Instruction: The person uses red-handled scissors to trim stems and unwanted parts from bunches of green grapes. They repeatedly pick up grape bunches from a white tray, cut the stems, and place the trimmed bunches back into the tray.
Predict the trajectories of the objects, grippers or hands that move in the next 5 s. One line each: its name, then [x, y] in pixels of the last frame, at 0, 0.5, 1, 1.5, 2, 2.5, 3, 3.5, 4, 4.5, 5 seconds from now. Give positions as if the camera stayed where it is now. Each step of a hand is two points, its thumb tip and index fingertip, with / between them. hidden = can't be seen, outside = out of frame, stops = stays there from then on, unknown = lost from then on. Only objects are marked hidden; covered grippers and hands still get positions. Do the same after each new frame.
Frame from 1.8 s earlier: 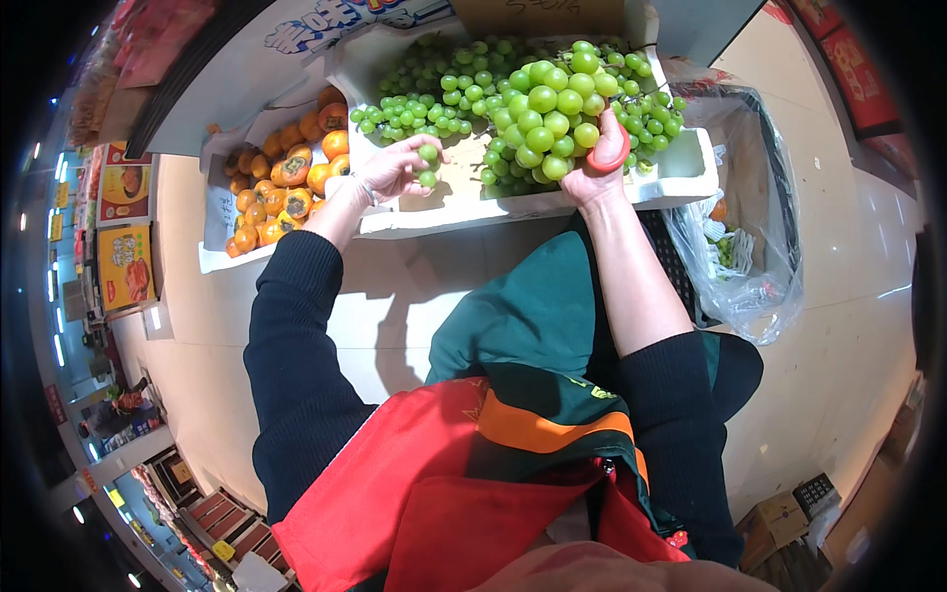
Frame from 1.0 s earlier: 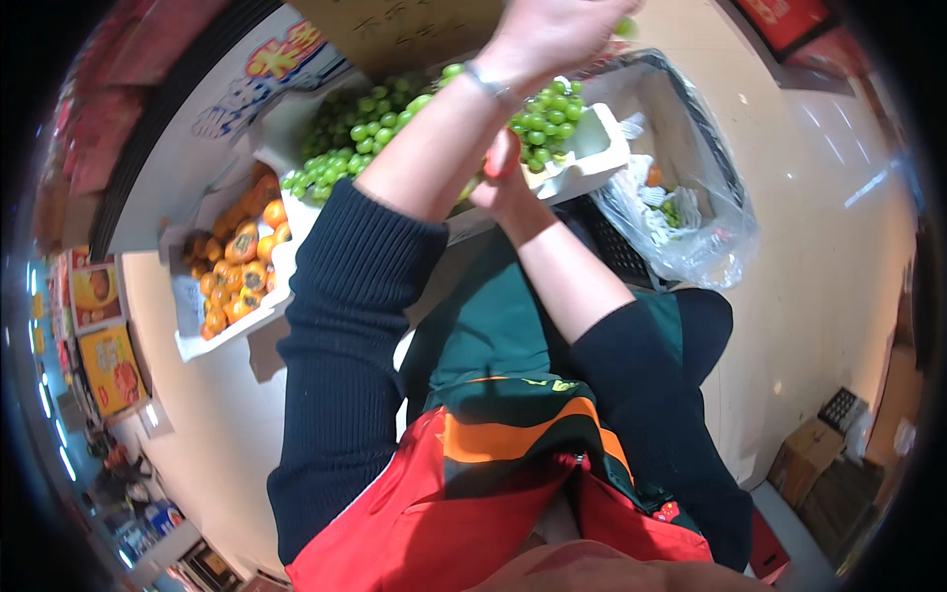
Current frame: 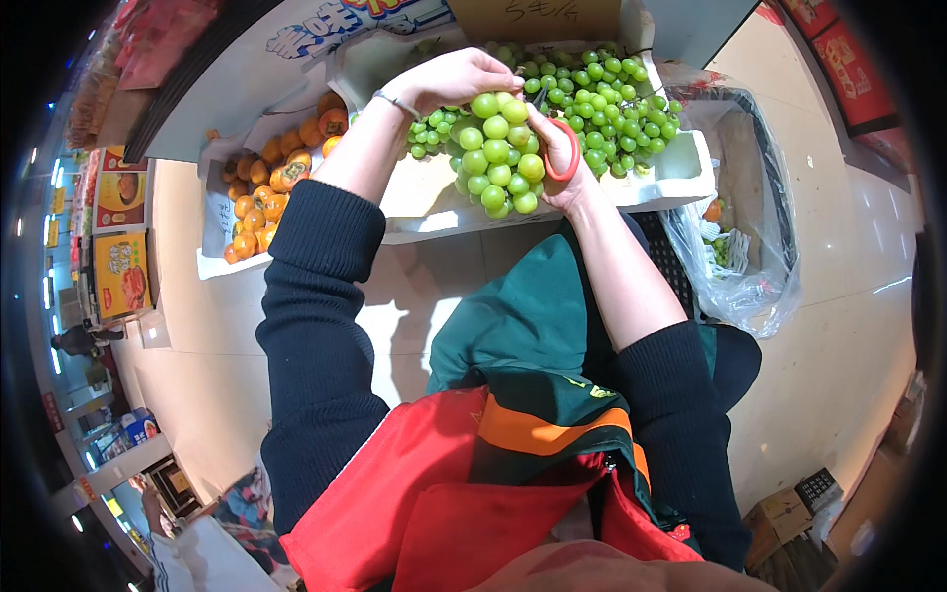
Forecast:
red-handled scissors: [558, 141] [530, 130] [553, 126] [560, 125] [562, 127] [580, 126] [627, 222] [625, 225] [624, 224] [623, 222] [632, 221]
large yellow-green grape bunch: [499, 151] [448, 155] [427, 163] [428, 171] [430, 175] [441, 183] stops
loose green grape bunch: [477, 89] [477, 89] [477, 89] [477, 89] [477, 89] [477, 89] [485, 100] [495, 101] [480, 108] [461, 113] [456, 95]
left hand: [520, 85]/[515, 102] [415, 96]/[426, 117] [375, 122]/[389, 134] [382, 131]/[389, 143] [394, 136]/[400, 140] [392, 141]/[385, 146] [490, 139]/[478, 145] [468, 124]/[474, 132] [435, 135]/[441, 143] [421, 158]/[416, 164] [520, 115]/[513, 117]
right hand: [531, 103]/[494, 111] [527, 94]/[498, 109] [570, 91]/[540, 99] [582, 93]/[550, 100] [584, 94]/[554, 100] [607, 100]/[574, 100] [649, 208]/[616, 192] [638, 219]/[612, 199] [636, 217]/[611, 196] [631, 217]/[607, 196] [643, 220]/[616, 198]

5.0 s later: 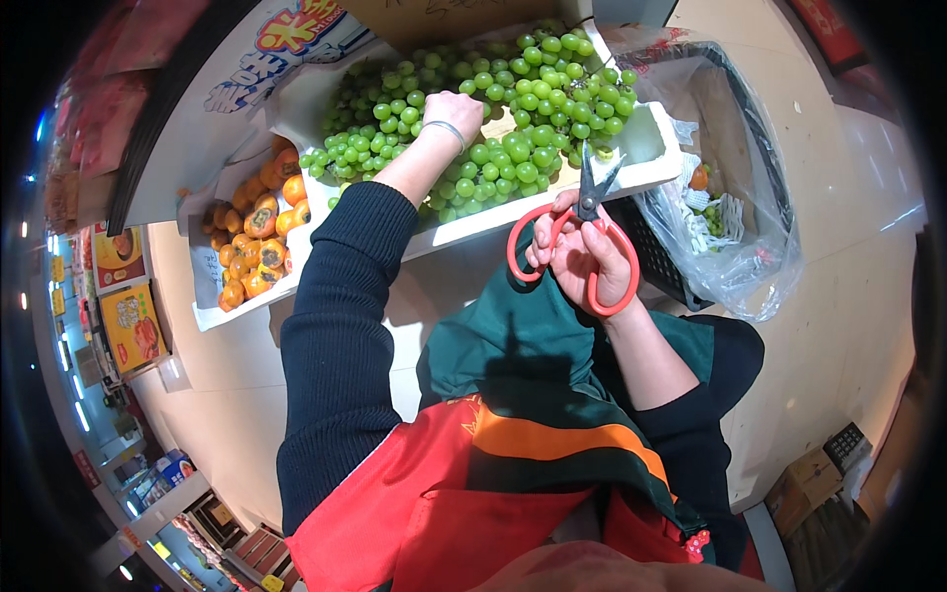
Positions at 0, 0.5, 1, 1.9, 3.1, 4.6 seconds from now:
left hand: [467, 118]/[461, 121] [464, 119]/[464, 115] [479, 62]/[478, 60] [475, 127]/[471, 117] [486, 104]/[481, 119] [499, 107]/[508, 87]

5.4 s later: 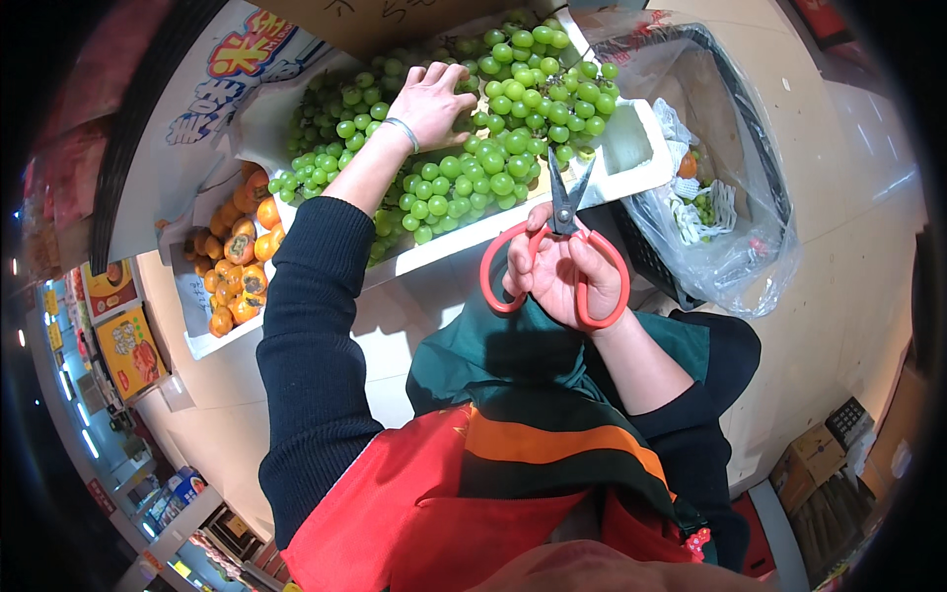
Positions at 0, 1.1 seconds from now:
left hand: [458, 131]/[465, 108] [433, 75]/[431, 57]

